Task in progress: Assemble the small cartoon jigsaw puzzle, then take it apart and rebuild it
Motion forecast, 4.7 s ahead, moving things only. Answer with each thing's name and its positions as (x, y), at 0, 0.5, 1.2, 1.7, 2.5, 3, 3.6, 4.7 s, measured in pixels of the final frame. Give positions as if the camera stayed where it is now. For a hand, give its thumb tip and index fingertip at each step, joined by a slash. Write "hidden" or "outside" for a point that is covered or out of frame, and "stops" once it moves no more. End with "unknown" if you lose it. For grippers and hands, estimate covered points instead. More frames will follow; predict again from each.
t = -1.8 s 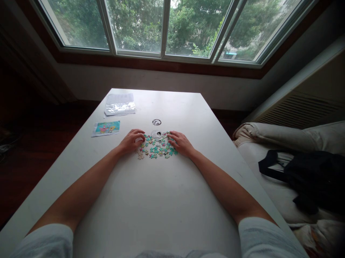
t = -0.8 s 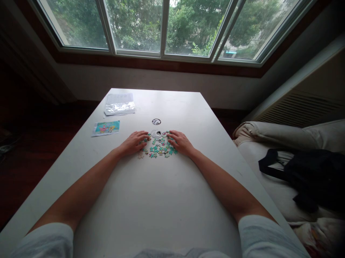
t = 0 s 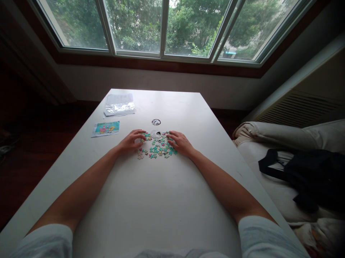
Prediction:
small teal jigsaw piece: (146, 153) (146, 153) (145, 145) (143, 142) (143, 138) (142, 134) stops
left hand: (143, 144)/(147, 142) (146, 143)/(147, 142) (144, 144)/(146, 146) (140, 145)/(142, 146) (141, 146)/(142, 147) (140, 147)/(142, 147) (142, 147)/(144, 148) (143, 152)/(143, 152)

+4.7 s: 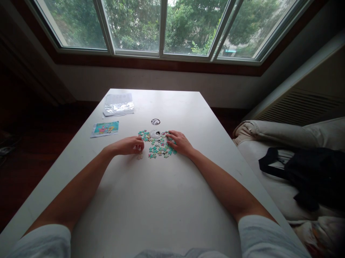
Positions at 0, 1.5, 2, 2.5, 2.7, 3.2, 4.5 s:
small jigsaw piece with tan back: (139, 157) (142, 149) (142, 150) hidden hidden hidden hidden
left hand: (141, 151)/(142, 152) (142, 151)/(141, 151) (140, 152)/(139, 152) (141, 143)/(140, 143) (146, 144)/(144, 145) (157, 154)/(158, 144) (149, 142)/(149, 132)
right hand: (168, 142)/(165, 136) (168, 142)/(165, 136) (168, 142)/(165, 135) (168, 142)/(165, 135) (168, 141)/(166, 132) (166, 143)/(163, 135) (162, 147)/(160, 137)

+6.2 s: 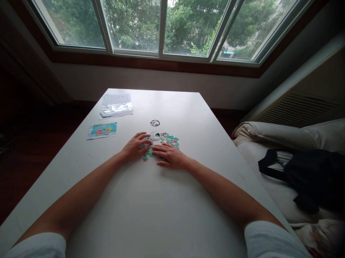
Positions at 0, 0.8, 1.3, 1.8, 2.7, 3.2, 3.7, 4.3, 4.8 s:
right hand: (157, 164)/(151, 153) (156, 163)/(150, 154) (159, 153)/(154, 151) (159, 150)/(156, 147) (161, 147)/(160, 146) (162, 145)/(160, 145) (158, 146)/(160, 145) stops

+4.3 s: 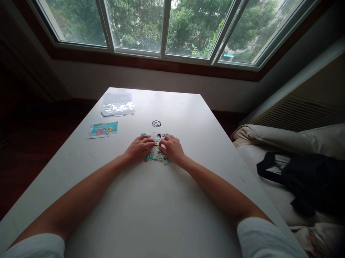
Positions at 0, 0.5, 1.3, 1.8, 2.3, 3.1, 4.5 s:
right hand: (160, 148)/(160, 146) (161, 148)/(162, 146) (158, 148)/(158, 146) (158, 148)/(159, 147) (158, 149)/(159, 148) (158, 149)/(160, 149) (173, 136)/(171, 135)

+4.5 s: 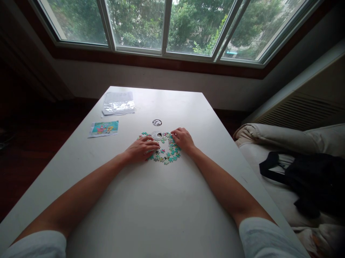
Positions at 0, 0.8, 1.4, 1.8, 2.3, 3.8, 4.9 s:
left hand: (154, 152)/(161, 149) (154, 151)/(161, 149) (154, 150)/(161, 148) (153, 150)/(158, 149) (146, 141)/(150, 140) (152, 145)/(151, 144) (149, 142)/(153, 141)
right hand: (173, 135)/(171, 134) (179, 138)/(176, 137) (183, 145)/(179, 144) (181, 146)/(177, 145) (181, 145)/(179, 144) (166, 143)/(165, 144) (168, 142)/(167, 144)

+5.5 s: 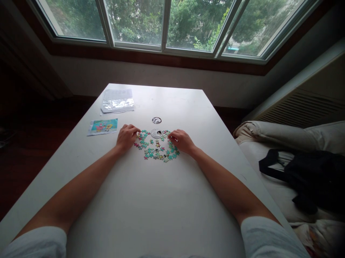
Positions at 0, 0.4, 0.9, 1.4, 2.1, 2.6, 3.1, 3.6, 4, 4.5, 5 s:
small yellow-green jigsaw piece: hidden (167, 132) (167, 132) (168, 135) (157, 140) (159, 139) (163, 140) stops
left hand: (137, 132)/(141, 132) (137, 132)/(139, 133) (139, 136)/(139, 136) (144, 137)/(143, 136) (157, 140)/(155, 139) (158, 141)/(158, 142) (159, 151)/(162, 148) stops
right hand: (170, 138)/(169, 139) (172, 136)/(170, 137) (171, 137)/(170, 138) (169, 137)/(168, 138) (159, 143)/(161, 144) (161, 139)/(162, 141) (165, 139)/(166, 141) (165, 141)/(166, 143) (165, 141)/(166, 142) (164, 141)/(165, 142) (176, 130)/(175, 131)

